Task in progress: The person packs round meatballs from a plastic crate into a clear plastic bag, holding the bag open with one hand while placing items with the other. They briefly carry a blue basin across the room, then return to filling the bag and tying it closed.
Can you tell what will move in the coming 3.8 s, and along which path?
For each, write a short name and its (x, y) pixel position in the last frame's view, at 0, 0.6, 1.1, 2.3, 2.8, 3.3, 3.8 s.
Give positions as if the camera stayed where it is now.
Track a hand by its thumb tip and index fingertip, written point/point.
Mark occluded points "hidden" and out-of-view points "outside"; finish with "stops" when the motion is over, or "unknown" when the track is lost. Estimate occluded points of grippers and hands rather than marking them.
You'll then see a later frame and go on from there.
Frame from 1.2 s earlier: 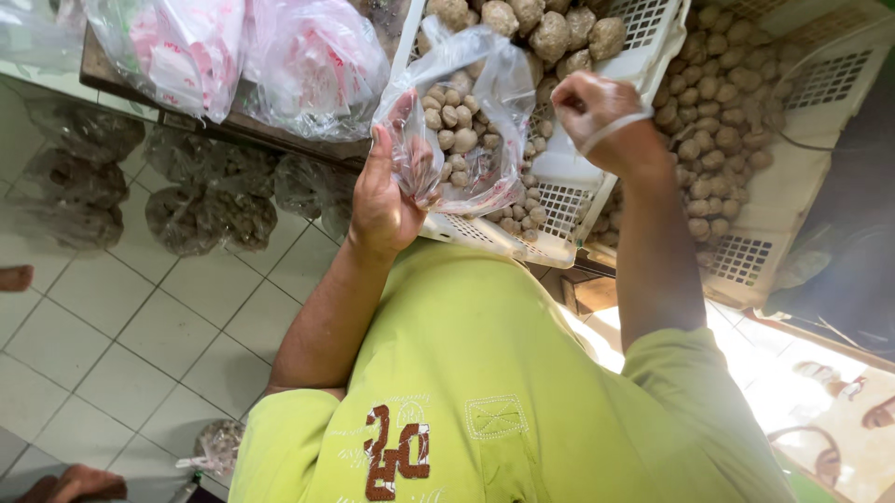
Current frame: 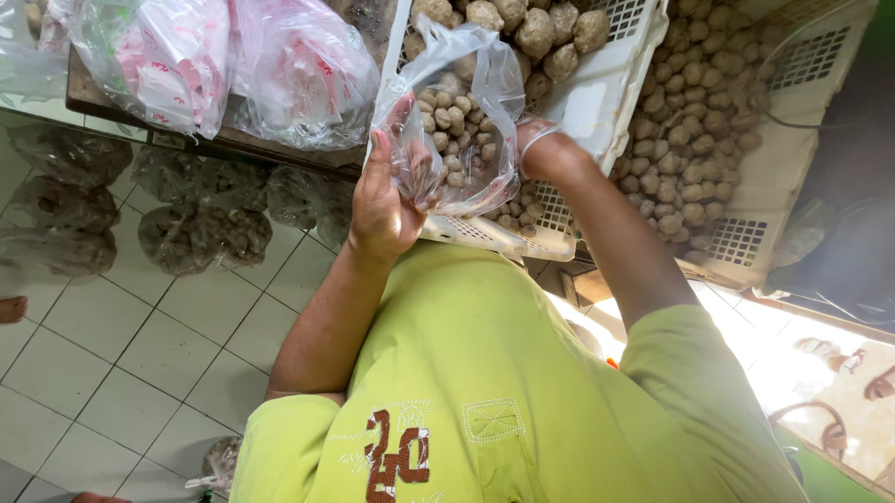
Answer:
right hand: (511, 149)/(502, 134) (535, 173)/(531, 157) (493, 169)/(491, 160) (524, 142)/(523, 142) (525, 148)/(521, 121) (491, 165)/(486, 152) (495, 178)/(496, 155)

